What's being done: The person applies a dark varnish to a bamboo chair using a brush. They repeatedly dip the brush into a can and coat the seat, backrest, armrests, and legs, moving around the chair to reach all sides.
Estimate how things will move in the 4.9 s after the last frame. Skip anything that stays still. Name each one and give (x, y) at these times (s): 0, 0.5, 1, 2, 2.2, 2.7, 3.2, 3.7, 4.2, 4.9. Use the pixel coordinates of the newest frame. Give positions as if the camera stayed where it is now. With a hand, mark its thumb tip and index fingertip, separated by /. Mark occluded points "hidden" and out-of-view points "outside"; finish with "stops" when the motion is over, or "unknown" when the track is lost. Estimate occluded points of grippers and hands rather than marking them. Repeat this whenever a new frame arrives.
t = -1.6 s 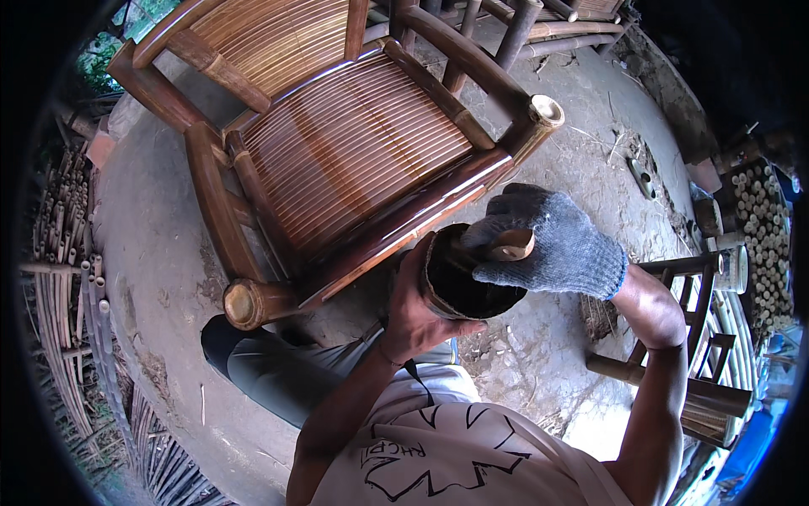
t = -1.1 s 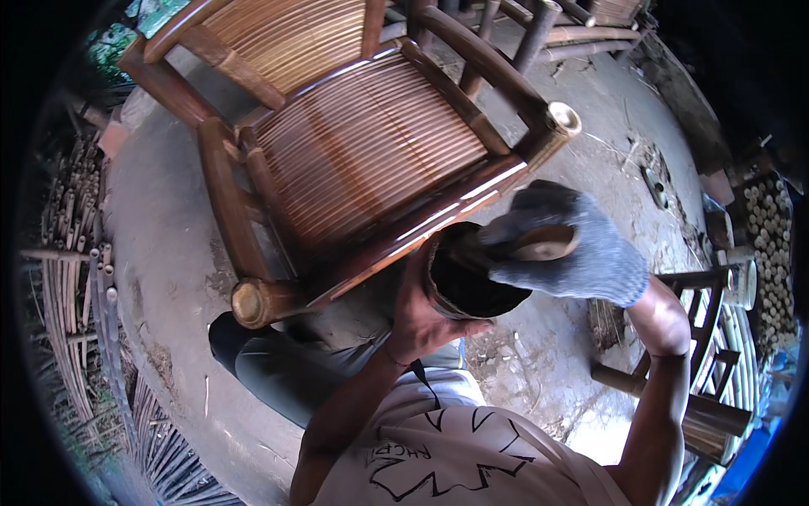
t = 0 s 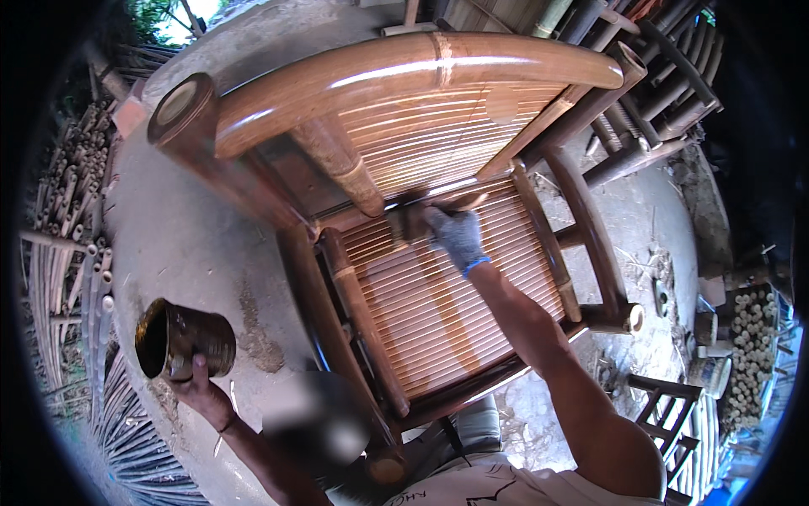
varnish can: (185, 340) (200, 338) (208, 325) (209, 326) (209, 322) (212, 317) (210, 324) (210, 327) (211, 332) (229, 394)
wooden-handled paintbrush: (430, 214) (522, 195) (383, 251) (497, 258) (387, 281) (394, 302) (544, 238) (476, 257) (542, 179) (626, 284)
left hand: (196, 354)/(167, 344) (211, 348)/(184, 341) (223, 336)/(192, 324) (222, 341)/(193, 329) (228, 337)/(193, 326) (227, 333)/(194, 322) (222, 337)/(189, 324) (223, 340)/(194, 328) (224, 349)/(193, 336) (244, 416)/(206, 391)
right hand: (430, 208)/(430, 210) (517, 207)/(517, 199) (383, 254)/(384, 244) (495, 265)/(492, 257) (392, 281)/(388, 267) (399, 304)/(400, 288) (534, 241)/(533, 228) (469, 252)/(468, 249) (540, 189)/(540, 187) (619, 285)/(623, 269)

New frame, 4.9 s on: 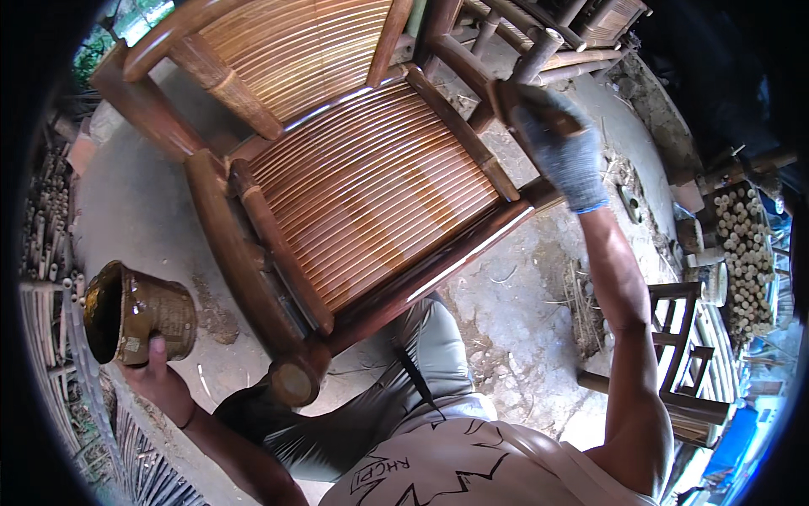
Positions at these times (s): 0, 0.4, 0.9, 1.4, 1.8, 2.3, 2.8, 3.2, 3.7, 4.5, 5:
varnish can: (140, 315) (278, 348) (491, 350) (499, 350) (477, 326) (146, 264) (121, 328) (122, 321) (129, 314) (126, 313) (131, 304)
wooden-handled paintbrush: (528, 108) (635, 183) (566, 363) (533, 348) (575, 275) (330, 208) (426, 156) (395, 184) (472, 157) (385, 227) (356, 212)
left hand: (150, 334)/(125, 319) (339, 419)/(245, 305) (497, 389)/(467, 312) (502, 390)/(471, 317) (489, 383)/(432, 294) (182, 295)/(127, 261) (125, 346)/(106, 332) (124, 337)/(107, 325) (128, 332)/(116, 320) (127, 330)/(111, 314) (144, 320)/(118, 305)
right hand: (519, 109)/(519, 94) (639, 191)/(637, 147) (548, 373)/(546, 361) (522, 360)/(520, 337) (608, 263)/(588, 235) (340, 193)/(338, 191) (422, 163)/(417, 149) (394, 173)/(394, 177) (466, 164)/(464, 159) (384, 224)/(381, 217) (362, 212)/(356, 198)

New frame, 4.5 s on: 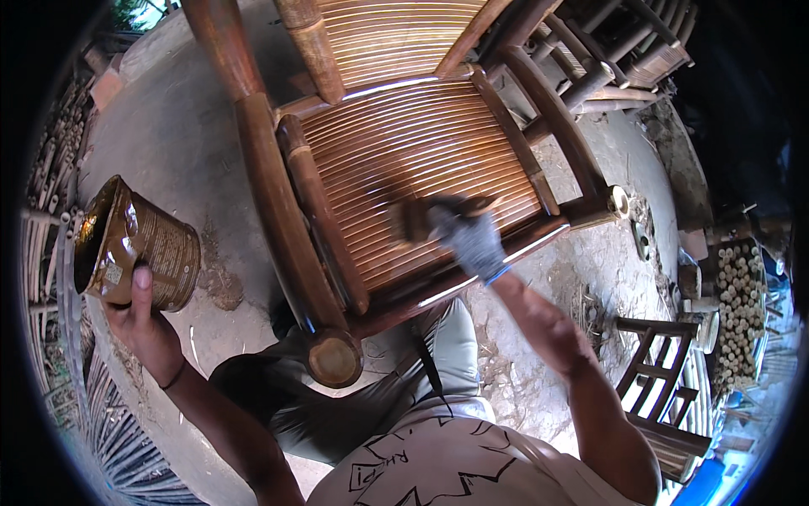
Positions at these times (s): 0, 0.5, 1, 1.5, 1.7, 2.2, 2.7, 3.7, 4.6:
varnish can: (137, 248) (147, 238) (226, 226) (280, 236) (285, 237) (256, 210) (181, 228) (177, 217) (140, 262)
wooden-handled paintbrush: (439, 214) (417, 193) (159, 104) (244, 195) (258, 196) (388, 36) (535, 220) (545, 186) (428, 262)
left hand: (134, 268)/(117, 246) (161, 258)/(128, 237) (277, 280)/(186, 209) (334, 301)/(226, 199) (341, 302)/(232, 196) (302, 270)/(228, 204) (209, 261)/(147, 221) (176, 247)/(146, 221) (145, 286)/(111, 255)
right hand: (438, 211)/(436, 204) (423, 194)/(420, 178) (159, 190)/(135, 104) (253, 216)/(224, 184) (267, 211)/(241, 184) (460, 16)/(421, 1) (531, 214)/(530, 206) (540, 186)/(540, 177) (439, 278)/(424, 270)

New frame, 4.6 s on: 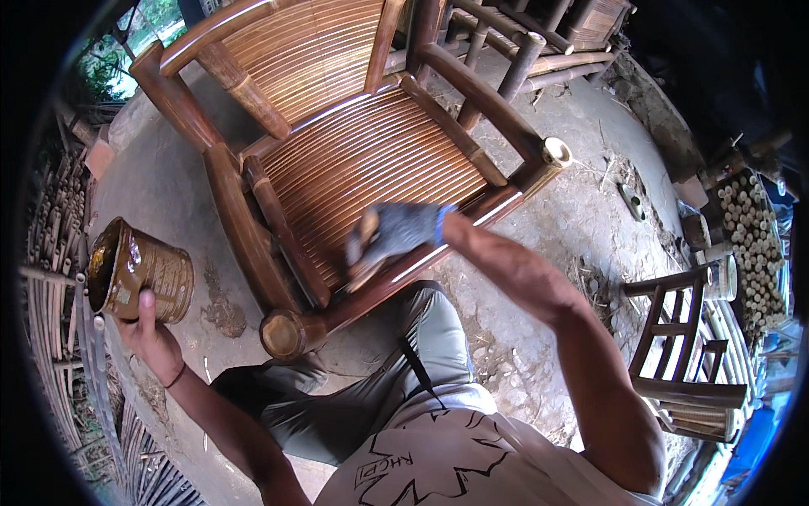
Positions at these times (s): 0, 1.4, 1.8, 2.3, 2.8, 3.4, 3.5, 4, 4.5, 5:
varnish can: (140, 272) (129, 368) (123, 368) (70, 405) hidden hidden hidden hidden hidden hidden
wooden-handled paintbrush: (363, 247) (434, 274) (512, 240) (604, 142) (548, 188) (582, 153) (575, 159) outside outside hidden
left hand: (143, 286)/(120, 270) (129, 405)/(111, 373) (119, 404)/(102, 374) unknown
right hand: (373, 258)/(363, 255) (437, 273)/(440, 266) (506, 231)/(510, 218) (610, 133)/(603, 134) (546, 189)/(532, 174) (575, 159)/(567, 153) (564, 153)/(558, 150) outside outside unknown

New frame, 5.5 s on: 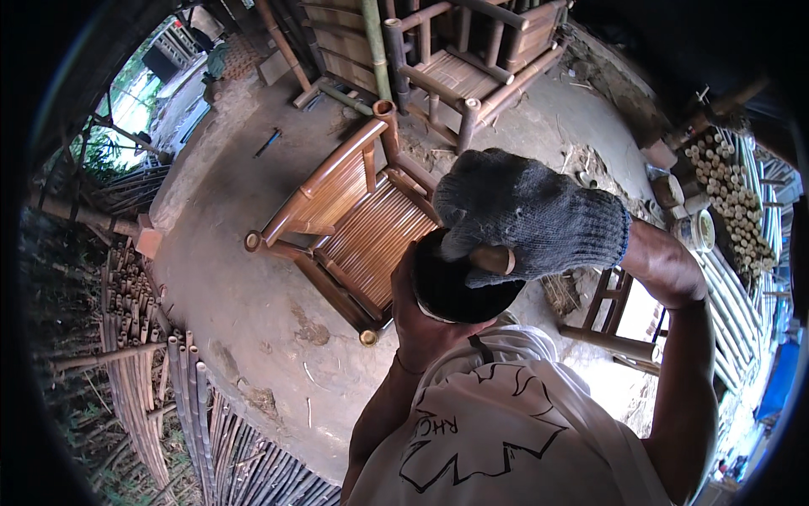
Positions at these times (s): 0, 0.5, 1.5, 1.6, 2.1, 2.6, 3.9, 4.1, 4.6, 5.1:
varnish can: (460, 281) (473, 268) (431, 304) (434, 313) (443, 333) (452, 346) (461, 337) (460, 338) (464, 334) (464, 333)
wooden-handled paintbrush: (487, 258) (522, 203) (459, 180) (426, 152) (472, 203) (436, 212) (436, 225) (444, 213) (456, 228) (461, 233)
left hand: (493, 320)/(415, 248) (499, 301)/(427, 239) (451, 284)/(425, 322) (452, 294)/(429, 331) (455, 317)/(443, 344) (463, 328)/(457, 352) (475, 317)/(464, 344) (474, 319)/(464, 342) (477, 315)/(469, 339) (478, 312)/(465, 336)
right hand: (471, 265)/(461, 225) (521, 226)/(507, 190) (457, 179)/(451, 180) (429, 155)/(423, 155) (469, 207)/(465, 208) (428, 213)/(430, 208) (437, 222)/(437, 224) (437, 209)/(439, 208) (457, 228)/(459, 229) (467, 230)/(467, 235)

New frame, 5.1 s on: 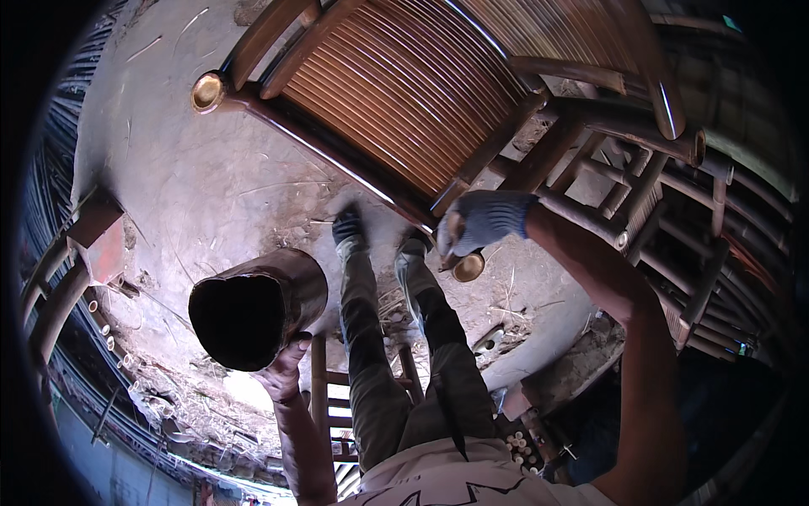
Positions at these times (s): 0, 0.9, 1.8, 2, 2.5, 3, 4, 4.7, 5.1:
varnish can: (257, 309) (400, 384) (417, 330) (422, 326) (433, 319) (444, 317) (483, 309) (470, 297) (452, 303)
wooden-handled paintbrush: (451, 238) (572, 172) (495, 238) (467, 246) (495, 280) (529, 311) (497, 320) (580, 214) (657, 143)
left hand: (303, 338)/(255, 303) (442, 398)/(375, 378) (440, 331)/(403, 332) (445, 326)/(408, 325) (457, 321)/(420, 317) (466, 325)/(424, 315) (497, 319)/(460, 302) (487, 307)/(455, 298) (476, 310)/(434, 303)
right hand: (459, 251)/(448, 250) (570, 174)/(569, 164) (487, 239)/(498, 236) (463, 248)/(469, 250) (491, 277)/(488, 291) (520, 312)/(521, 310) (493, 324)/(486, 321) (589, 219)/(585, 207) (663, 156)/(668, 138)

